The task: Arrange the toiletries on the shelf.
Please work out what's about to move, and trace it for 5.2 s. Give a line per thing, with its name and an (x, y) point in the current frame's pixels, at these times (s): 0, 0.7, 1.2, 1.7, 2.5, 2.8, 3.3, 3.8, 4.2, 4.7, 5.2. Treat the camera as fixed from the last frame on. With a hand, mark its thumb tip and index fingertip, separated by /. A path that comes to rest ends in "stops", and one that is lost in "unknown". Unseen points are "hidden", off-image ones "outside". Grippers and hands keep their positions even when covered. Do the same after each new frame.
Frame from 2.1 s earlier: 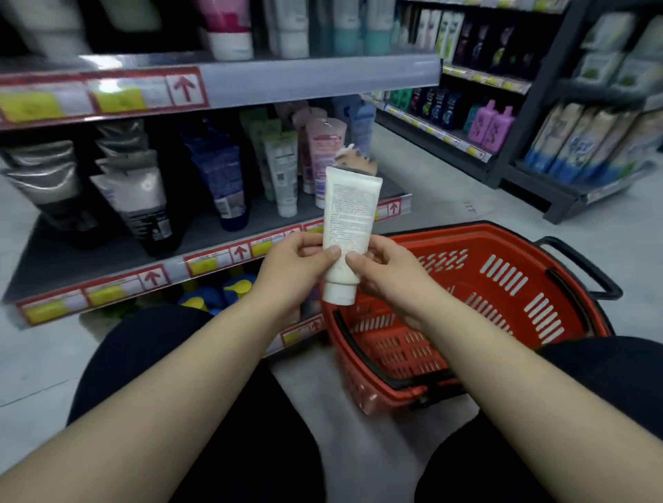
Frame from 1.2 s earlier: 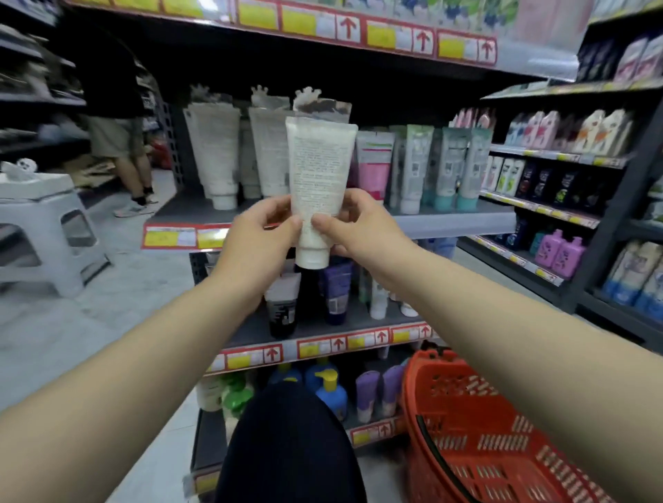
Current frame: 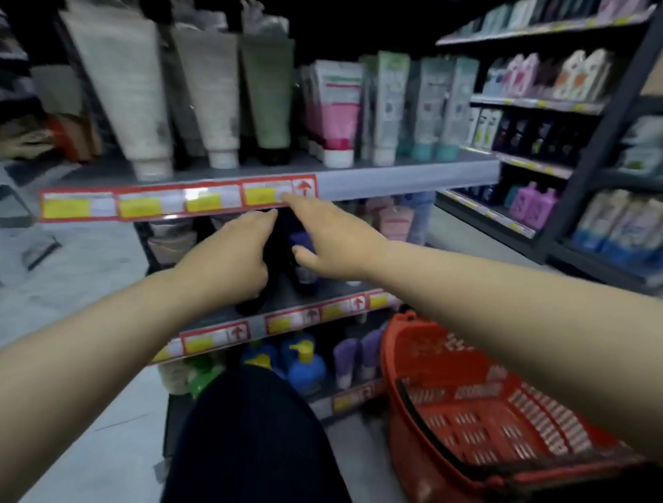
silver and black tube: hidden (494, 483) (494, 483) (492, 466) (383, 332) (282, 295) (173, 279) (181, 281) (184, 286) stops
left hand: (257, 260)/(279, 207) (440, 362)/(448, 326) unknown
right hand: (294, 247)/(285, 190) (481, 385)/(453, 341) (495, 451)/(483, 446) (512, 475)/(509, 473) (383, 356)/(377, 353) (277, 326)/(288, 316) (174, 298)/(194, 281) (184, 304)/(205, 288) (200, 316)/(201, 269) (162, 337)/(144, 277) (209, 282)/(198, 238)

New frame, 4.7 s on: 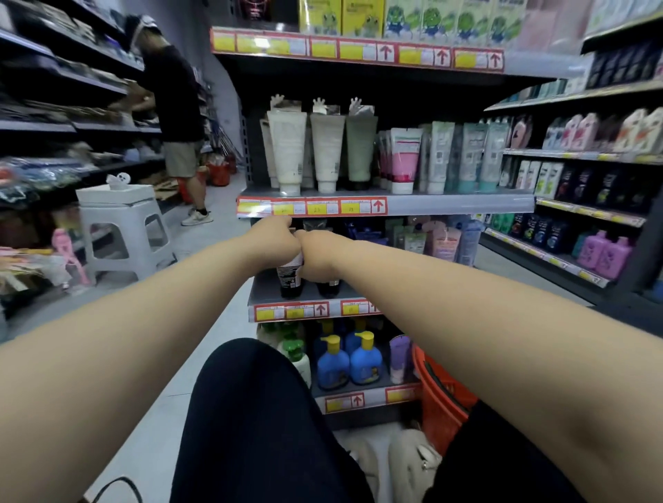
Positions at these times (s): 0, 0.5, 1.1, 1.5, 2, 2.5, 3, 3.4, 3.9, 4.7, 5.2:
large white tube with green label: (288, 150) (288, 150) (288, 150) (288, 150) (296, 146) (312, 149) (312, 148) (312, 149) (302, 152) (299, 151) (343, 150)
cream tube with orange label: hidden hidden hidden hidden (276, 138) (286, 143) (289, 142) (282, 144) (278, 138) (286, 111) (286, 111)
left hand: (295, 240)/(297, 241) (294, 223)/(299, 209) (294, 214)/(296, 195) (276, 183)/(280, 177) (288, 167)/(293, 173) (289, 153)/(274, 139) (302, 166)/(290, 147) (292, 180)/(271, 163) (292, 184)/(277, 175) (283, 168)/(294, 163) (334, 147)/(325, 141)
right hand: (303, 264)/(293, 236) (327, 240)/(321, 219) (318, 203)/(314, 180) (297, 184)/(305, 169) (284, 171)/(294, 162) (303, 174)/(310, 162) (305, 176)/(310, 166) (303, 177)/(312, 168) (298, 179)/(301, 164) (282, 182)/(304, 177) (322, 182)/(341, 181)

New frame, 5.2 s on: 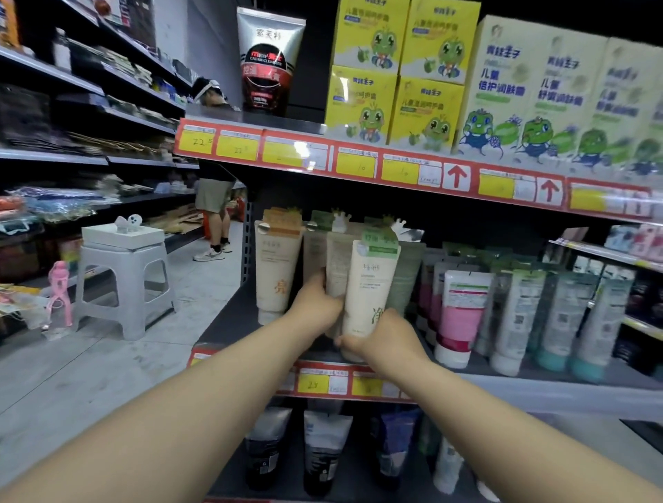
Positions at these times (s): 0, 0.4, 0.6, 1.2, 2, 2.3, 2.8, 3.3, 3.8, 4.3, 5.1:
large white tube with green label: (369, 294) (364, 294) (357, 294) (342, 289) (326, 285) (327, 293) stops
second cream tube with orange label: (339, 275) (305, 279) (267, 276) (262, 280) (263, 286) stops
sage green tube with black cap: (407, 278) (407, 278) (407, 278) (407, 278) (407, 278) (396, 286) (388, 281) (390, 291) (385, 297) stops
pink and white Softto tube: (461, 318) (461, 318) (461, 318) (461, 318) (461, 318) (461, 318) (461, 318) (461, 318) (461, 318) (462, 309) (442, 306)
left hand: (356, 285)/(344, 266) (316, 311)/(304, 280) (290, 301)/(250, 260) (286, 320)/(235, 301) (323, 316)/(331, 286) (385, 319)/(388, 287) (405, 307)/(387, 285) (393, 321)/(383, 305) (378, 338)/(388, 335) (467, 331)/(463, 305) (460, 318)/(460, 320)
right hand: (329, 340)/(359, 326) (333, 337)/(371, 323) (326, 338)/(367, 320) (308, 333)/(349, 313) (318, 329)/(340, 324) (400, 317)/(410, 296) (400, 328)/(407, 295) (388, 333)/(395, 316) (402, 330)/(408, 316) (463, 345)/(474, 323) (428, 315)/(448, 303)

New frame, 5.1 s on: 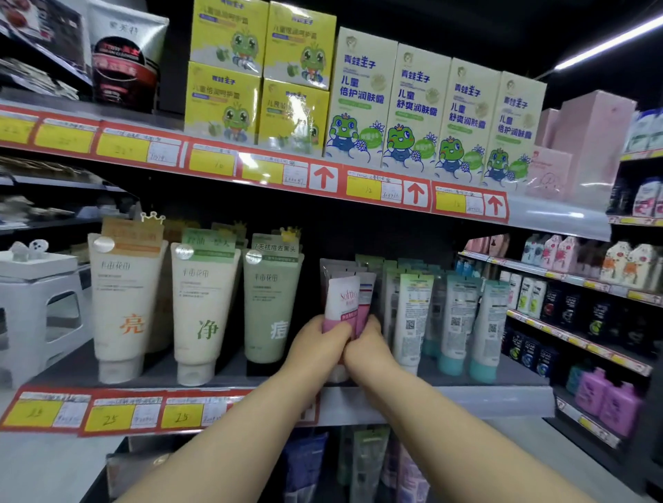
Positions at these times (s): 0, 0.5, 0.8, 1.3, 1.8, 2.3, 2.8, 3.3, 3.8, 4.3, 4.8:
pink and white Softto tube: (342, 316) (340, 315) (338, 317) (339, 316) (357, 318) (353, 322) (350, 315) (351, 323) stops
slim white and lime tube: (412, 320) (412, 320) (412, 320) (412, 320) (412, 320) (412, 320) (412, 320) (412, 320) (414, 318) (432, 323) (435, 323)
left hand: (353, 327)/(354, 329) (364, 333)/(347, 313) (355, 327)/(341, 312) (359, 327)/(325, 306) (349, 339)/(329, 310) (353, 343)/(346, 320) (350, 314)/(342, 310) (347, 357)/(351, 320) (400, 367)/(414, 328) (419, 366)/(396, 308) (422, 358)/(418, 329)
right hand: (326, 327)/(352, 315) (330, 334)/(348, 320) (338, 350)/(347, 311) (320, 351)/(345, 320) (349, 338)/(364, 331) (349, 349)/(365, 340) (332, 337)/(355, 322) (368, 351)/(378, 325) (393, 348)/(427, 321) (426, 350)/(443, 326) (429, 339)/(429, 340)

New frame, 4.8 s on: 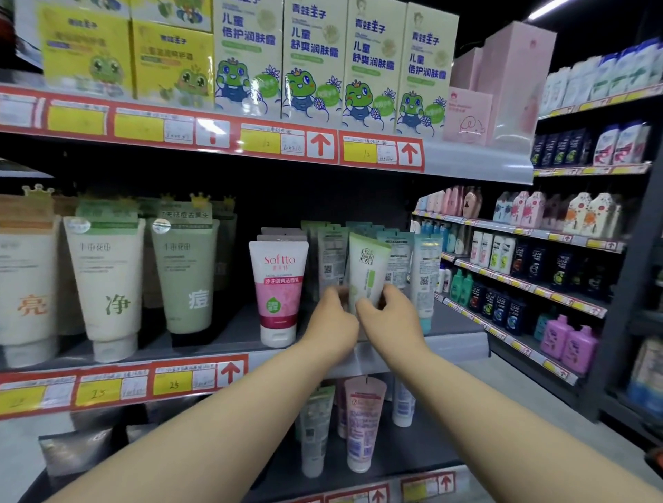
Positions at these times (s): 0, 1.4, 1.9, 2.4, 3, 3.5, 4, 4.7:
left hand: (351, 315)/(351, 288) (359, 293)/(336, 277) (349, 293)/(326, 286) (342, 292)/(324, 286) (368, 299)/(370, 280) (359, 299)/(368, 277) (355, 311)/(346, 268) (344, 308)/(338, 275)
right hand: (359, 296)/(360, 298) (362, 289)/(366, 296) (360, 289)/(368, 295) (360, 291)/(370, 288) (361, 295)/(368, 287) (347, 291)/(363, 284) (348, 294)/(351, 285) (357, 304)/(350, 294)

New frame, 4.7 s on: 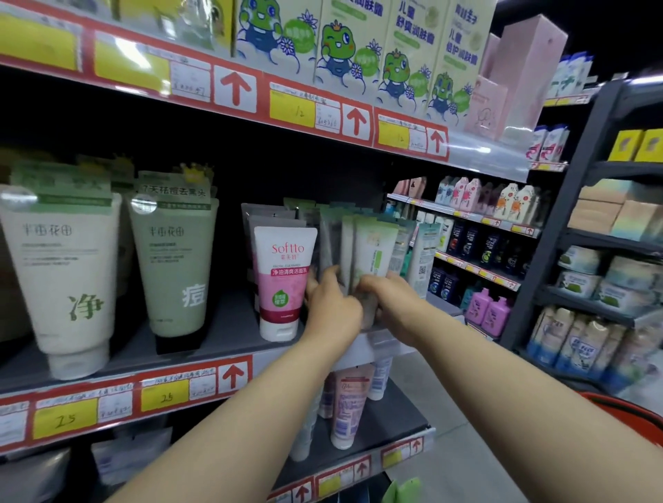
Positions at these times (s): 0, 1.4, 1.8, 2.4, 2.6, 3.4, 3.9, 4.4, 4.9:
slim white and lime tube: (371, 264) (350, 266) (347, 265) (345, 265) (348, 266) (342, 268) stops
teal tube: (400, 251) (400, 251) (400, 251) (400, 251) (400, 251) (400, 251) (392, 259) (388, 256) (406, 266)
second teal tube: (423, 259) (423, 259) (423, 259) (423, 259) (423, 259) (423, 259) (420, 264) (426, 257) (449, 255)
left hand: (349, 298)/(338, 262) (362, 274)/(334, 245) (363, 269)/(327, 251) (355, 295)/(330, 257) (347, 305)/(344, 270) (377, 308)/(386, 270) (395, 286)/(379, 255) (405, 272)/(365, 266) (415, 284)/(391, 280)
right hand: (359, 293)/(354, 283) (343, 265)/(341, 258) (334, 252)/(331, 255) (327, 268)/(333, 268) (336, 289)/(354, 283) (406, 280)/(424, 268) (395, 283)/(418, 269) (396, 278)/(418, 268) (413, 270)/(408, 267)

